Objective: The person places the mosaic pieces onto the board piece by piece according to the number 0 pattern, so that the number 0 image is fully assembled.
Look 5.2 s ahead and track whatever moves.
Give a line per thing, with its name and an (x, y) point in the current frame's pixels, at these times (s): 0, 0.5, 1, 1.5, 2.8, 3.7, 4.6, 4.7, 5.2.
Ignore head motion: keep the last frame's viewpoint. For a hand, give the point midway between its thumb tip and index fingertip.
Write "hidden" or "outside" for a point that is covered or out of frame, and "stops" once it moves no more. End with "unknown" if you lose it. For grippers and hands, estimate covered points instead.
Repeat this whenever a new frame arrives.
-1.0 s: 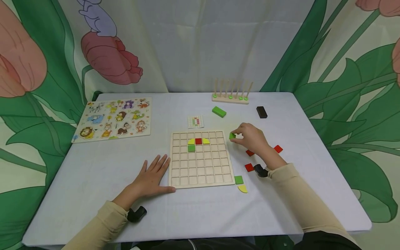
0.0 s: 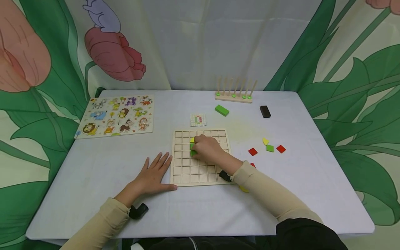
green square tile: (270, 148) (270, 148) (270, 148) hidden (270, 148) (259, 133) (194, 157) stops
right hand: (195, 156) (195, 155) (196, 155) (234, 137) (276, 148) (264, 135) (198, 159) stops

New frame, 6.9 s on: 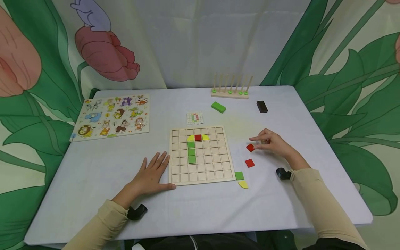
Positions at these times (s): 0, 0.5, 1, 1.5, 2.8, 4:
red square tile: (250, 147) (251, 148) (250, 148) (239, 135) (205, 143) (207, 144)
right hand: (255, 144) (255, 148) (254, 148) (243, 136) (209, 144) (210, 144)

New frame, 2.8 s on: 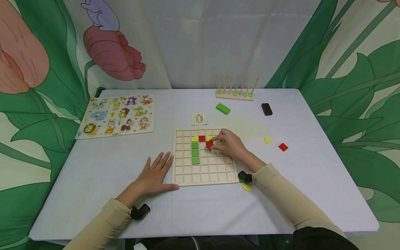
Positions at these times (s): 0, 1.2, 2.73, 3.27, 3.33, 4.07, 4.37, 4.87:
right hand: (214, 145) (214, 145) (283, 133) (291, 144) (290, 145) (286, 149) stops

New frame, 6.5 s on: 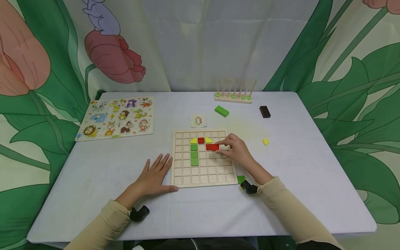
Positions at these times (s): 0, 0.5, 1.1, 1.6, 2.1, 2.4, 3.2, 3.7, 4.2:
red square tile: (215, 147) (211, 151) stops
right hand: (218, 149) (212, 152) (212, 154) (211, 155) (210, 152) (216, 148) (251, 151) (256, 165) (257, 168)

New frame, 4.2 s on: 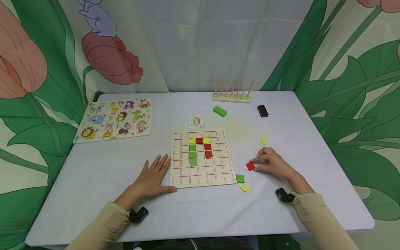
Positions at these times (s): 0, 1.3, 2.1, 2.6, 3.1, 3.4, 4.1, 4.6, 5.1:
red square tile: (251, 166) (219, 155) (209, 160) stops
right hand: (255, 167) (223, 158) (212, 162) (212, 163) (212, 162) (218, 156) (249, 159) (244, 175) (245, 178)

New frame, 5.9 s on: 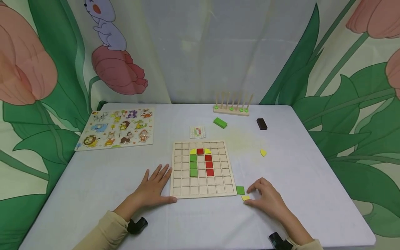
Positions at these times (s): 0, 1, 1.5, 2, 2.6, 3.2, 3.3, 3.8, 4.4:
yellow quarter-circle tile: (246, 198) (247, 195) (242, 181) (216, 174) (194, 179) stops
right hand: (248, 200) (250, 197) (245, 184) (219, 178) (197, 182) (196, 183) (196, 182) (199, 180) (257, 148)

